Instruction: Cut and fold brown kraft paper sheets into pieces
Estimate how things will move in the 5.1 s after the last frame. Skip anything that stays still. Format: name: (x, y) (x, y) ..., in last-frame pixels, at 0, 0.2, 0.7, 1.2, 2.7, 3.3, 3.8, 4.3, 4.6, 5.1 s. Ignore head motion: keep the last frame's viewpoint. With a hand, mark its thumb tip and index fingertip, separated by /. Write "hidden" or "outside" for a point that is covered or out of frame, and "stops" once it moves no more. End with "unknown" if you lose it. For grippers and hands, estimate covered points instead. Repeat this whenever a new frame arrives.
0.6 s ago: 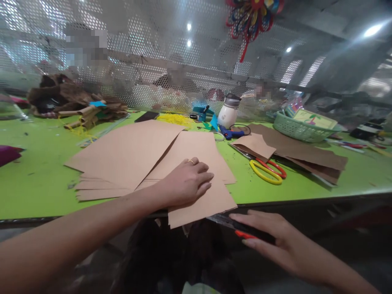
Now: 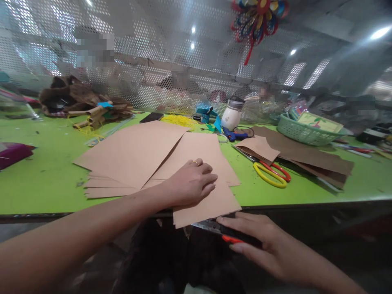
red and black utility knife: (232, 234) (234, 238) (260, 230) (207, 206) (234, 143) (243, 138) (248, 141) (241, 141) (236, 152) (240, 165)
small folded kraft paper sheet: (207, 202) (208, 202) (206, 203) (202, 203) (208, 155) (206, 148) (210, 154) (205, 161) (204, 156) (207, 156)
left hand: (215, 186)/(212, 186) (215, 186)/(211, 186) (215, 185)/(211, 186) (208, 174)/(210, 175) (193, 146)/(187, 150) (183, 131)/(178, 144) (179, 129)/(178, 130) (198, 148)/(193, 157) (197, 147)/(193, 155) (197, 147)/(194, 154)
right hand: (237, 251)/(219, 225) (238, 251)/(220, 225) (258, 245)/(245, 211) (228, 217)/(218, 213) (226, 150)/(231, 150) (230, 146)/(236, 145) (235, 146)/(239, 144) (229, 146)/(231, 144) (228, 155)/(230, 155) (239, 139)/(224, 147)

